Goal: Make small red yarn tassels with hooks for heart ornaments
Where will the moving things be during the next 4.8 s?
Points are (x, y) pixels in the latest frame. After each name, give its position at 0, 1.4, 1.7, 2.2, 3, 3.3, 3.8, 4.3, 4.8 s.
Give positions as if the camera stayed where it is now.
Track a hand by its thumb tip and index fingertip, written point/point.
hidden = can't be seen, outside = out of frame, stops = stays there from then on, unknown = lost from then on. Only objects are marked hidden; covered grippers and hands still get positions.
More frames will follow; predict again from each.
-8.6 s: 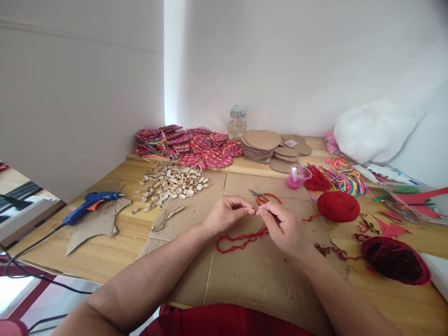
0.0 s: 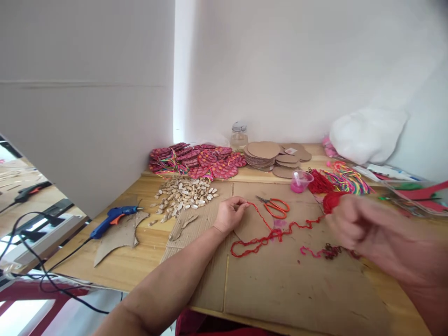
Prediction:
red yarn strand: (258, 213) (254, 215) (247, 206) (243, 202) (246, 208) (252, 209) (258, 212) (245, 204) (243, 205)
left hand: (247, 204)/(248, 205) (253, 207)/(255, 211) (243, 196)/(245, 200) (236, 192)/(239, 193) (245, 197)/(246, 200) (251, 203)/(251, 204) (259, 214)/(259, 214) (242, 195)/(245, 200) (244, 197)/(244, 198)
right hand: (340, 202)/(345, 229) (257, 206)/(257, 213) (255, 209)/(255, 216) (251, 217)/(260, 228) (251, 222)/(257, 231) (260, 213)/(259, 217) (264, 208)/(260, 213) (257, 210)/(256, 218) (252, 222)/(257, 232)

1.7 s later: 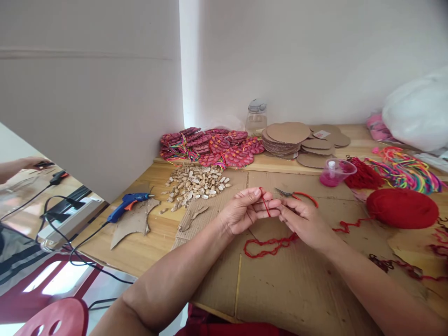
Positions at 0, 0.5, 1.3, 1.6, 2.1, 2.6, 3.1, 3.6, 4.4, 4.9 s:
red yarn strand: (265, 202) (260, 197) (265, 204) (272, 207) (280, 211) (263, 199) (261, 200) (277, 208) (262, 198) (268, 202)
left hand: (262, 190)/(263, 194) (252, 184)/(256, 186) (263, 191)/(264, 194) (272, 199)/(271, 200) (281, 213)/(281, 213) (261, 190)/(263, 196) (263, 192)/(262, 193) (278, 209)/(276, 208) (258, 189)/(259, 194) (271, 200)/(269, 199)
right hand: (275, 205)/(274, 213) (269, 214)/(280, 228) (270, 220)/(277, 231) (283, 212)/(281, 217) (289, 208)/(282, 212) (277, 207)/(276, 216) (271, 221)/(277, 233) (287, 212)/(281, 216) (274, 213)/(277, 223) (275, 218)/(281, 228)

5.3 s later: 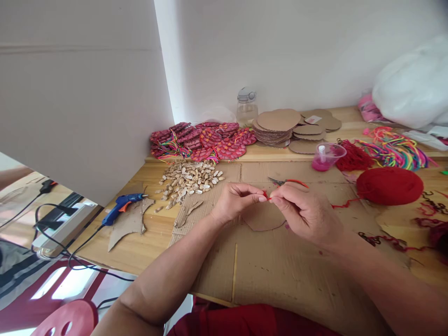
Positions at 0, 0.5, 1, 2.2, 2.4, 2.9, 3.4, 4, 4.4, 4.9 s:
red yarn strand: (267, 196) (270, 193) (250, 186) (258, 193) (252, 189) (248, 184) (256, 189) (257, 190) (258, 192) (251, 188)
left hand: (268, 199)/(266, 196) (267, 199)/(266, 200) (242, 175)/(245, 179) (256, 189)/(258, 196) (247, 179)/(250, 187) (240, 173)/(242, 176) (251, 182)/(254, 184) (255, 184)/(256, 186) (254, 183)/(256, 186) (246, 177)/(249, 182)
right hand: (276, 197)/(274, 207) (280, 189)/(276, 197) (265, 207)/(274, 216) (276, 190)/(276, 200) (273, 194)/(276, 204) (276, 193)/(277, 195) (267, 199)/(269, 201) (266, 200)/(267, 204) (279, 185)/(271, 179) (269, 193)/(267, 198)

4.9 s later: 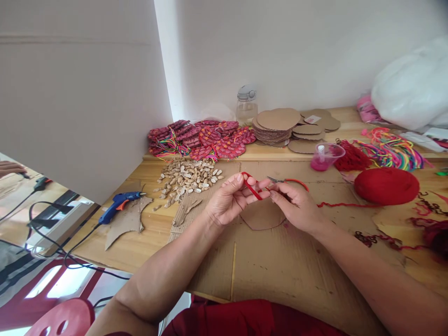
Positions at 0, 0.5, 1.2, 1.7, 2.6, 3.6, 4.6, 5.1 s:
red yarn strand: (251, 187) (220, 163) (264, 205) (248, 185) (271, 203) (257, 194) (263, 202) (263, 206)
orange-handled scissors: (288, 183) (288, 183) (288, 183) (288, 183) (288, 183) (288, 183) (288, 183) (283, 190)
left hand: (246, 176)/(249, 181) (203, 153)/(208, 156) (259, 197)/(260, 202) (237, 173)/(240, 177) (271, 203)/(270, 206) (254, 183)/(255, 189) (263, 188)/(265, 192) (268, 192)/(267, 197)
right hand: (269, 192)/(266, 197) (305, 172)/(300, 177) (280, 194)/(263, 187) (271, 207)/(269, 215) (282, 208)/(280, 214) (308, 182)/(303, 181) (274, 200)/(273, 200) (285, 187)/(294, 189)

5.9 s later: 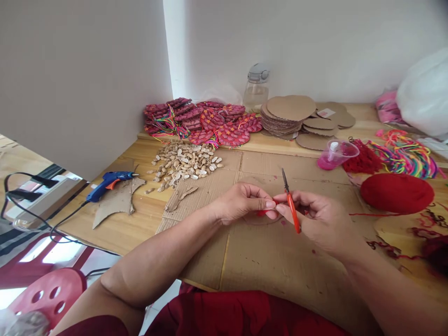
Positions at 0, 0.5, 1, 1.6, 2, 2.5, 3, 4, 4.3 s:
red yarn strand: (267, 209) (267, 215) (268, 211) (260, 202) (256, 196) (257, 199) (256, 202) (263, 193) (264, 194)
orange-handled scissors: (290, 203) (297, 204) (302, 200) (308, 220) (298, 226) (296, 225) (291, 227) (289, 223) (291, 223)
left hand: (280, 204)/(275, 209) (280, 206)/(277, 212) (281, 208)/(278, 209) (276, 195)/(271, 201) (272, 189)/(266, 194) (274, 193)/(266, 197) (277, 196)/(267, 202) stops
right hand: (277, 206)/(273, 202) (278, 208)/(280, 209) (281, 204)/(285, 205) (292, 219)/(302, 232) (284, 219)/(295, 246) (279, 220)/(293, 242) (273, 226)/(291, 237) (273, 217)/(290, 235) (276, 216)/(291, 236)

